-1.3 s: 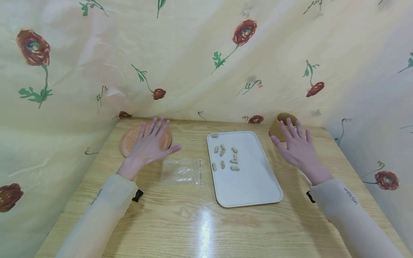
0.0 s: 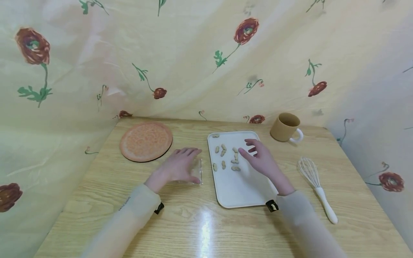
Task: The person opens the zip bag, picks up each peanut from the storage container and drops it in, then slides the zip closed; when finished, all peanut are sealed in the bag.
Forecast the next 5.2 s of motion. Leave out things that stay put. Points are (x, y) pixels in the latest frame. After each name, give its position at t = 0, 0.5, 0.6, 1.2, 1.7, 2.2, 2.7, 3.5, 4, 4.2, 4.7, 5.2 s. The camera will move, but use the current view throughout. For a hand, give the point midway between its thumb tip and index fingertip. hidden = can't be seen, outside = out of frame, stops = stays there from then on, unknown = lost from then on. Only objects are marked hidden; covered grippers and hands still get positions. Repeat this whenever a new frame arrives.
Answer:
clear plastic zip bag: (185, 173) (185, 173) (185, 173) (185, 173) (186, 173) (195, 171) (202, 171) (204, 169) (204, 170) (204, 171) stops
left hand: (208, 165) (211, 172) (211, 173) (211, 176) (211, 175) (217, 169) (223, 168) (225, 163) (217, 159) (218, 161) (216, 163) (214, 165)
right hand: (249, 145) (235, 152) (231, 154) (224, 159) (221, 162) (220, 165) (220, 166) (222, 166) (221, 164) (220, 164) (215, 169) (214, 169)

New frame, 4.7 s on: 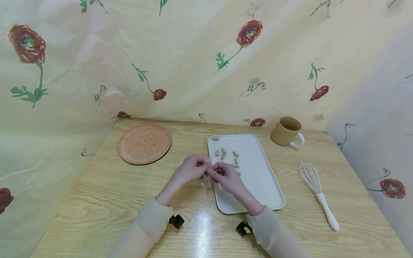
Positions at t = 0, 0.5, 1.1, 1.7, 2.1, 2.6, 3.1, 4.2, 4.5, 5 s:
left hand: (216, 167) (214, 169) (214, 171) (216, 173) (211, 173) (205, 174) (202, 174) (220, 167) stops
right hand: (215, 173) (214, 173) (214, 176) (217, 174) (221, 173) (224, 173) stops

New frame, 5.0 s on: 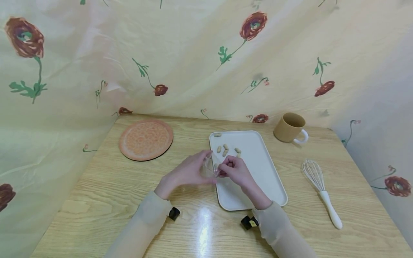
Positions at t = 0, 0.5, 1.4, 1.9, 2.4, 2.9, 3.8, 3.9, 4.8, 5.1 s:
peanut in shell: (238, 150) (238, 150) (238, 150) (238, 150) (239, 150) (238, 149) (217, 161) (215, 161) (209, 163) hidden
left hand: (221, 166) (218, 165) (215, 170) stops
right hand: (227, 167) (226, 167) (250, 142) (245, 150) (245, 150) (245, 150) (224, 163) (223, 165) (220, 167) (220, 167)

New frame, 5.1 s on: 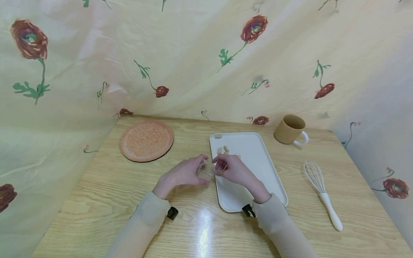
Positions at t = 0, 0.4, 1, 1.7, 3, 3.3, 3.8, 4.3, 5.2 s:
peanut in shell: hidden hidden hidden (239, 158) (232, 153) (221, 158) (211, 166) hidden hidden
right hand: (220, 168) (222, 167) (242, 154) (245, 157) (238, 154) (228, 159) (220, 167) (220, 167) (237, 156)

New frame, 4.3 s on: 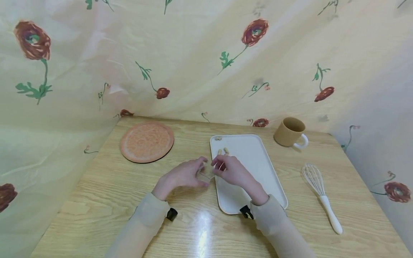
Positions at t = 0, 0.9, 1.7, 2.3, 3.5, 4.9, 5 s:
peanut in shell: (237, 166) (237, 166) (237, 166) (237, 165) (227, 160) (207, 175) (207, 175)
right hand: (220, 169) (237, 157) (247, 165) (246, 167) (235, 161) (217, 176) (217, 176)

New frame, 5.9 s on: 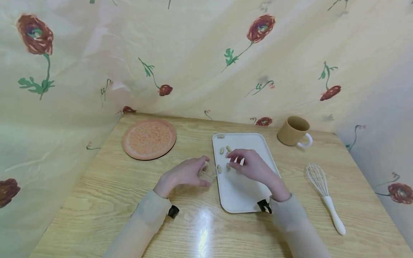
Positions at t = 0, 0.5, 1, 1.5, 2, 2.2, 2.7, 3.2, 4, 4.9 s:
peanut in shell: (240, 171) (240, 171) (240, 171) (239, 171) (236, 166) (233, 163) (222, 165) (212, 173) hidden hidden
right hand: (236, 162) (246, 163) (246, 173) (247, 172) (244, 166) (241, 164) (231, 166) (222, 173) (221, 175) (234, 158)

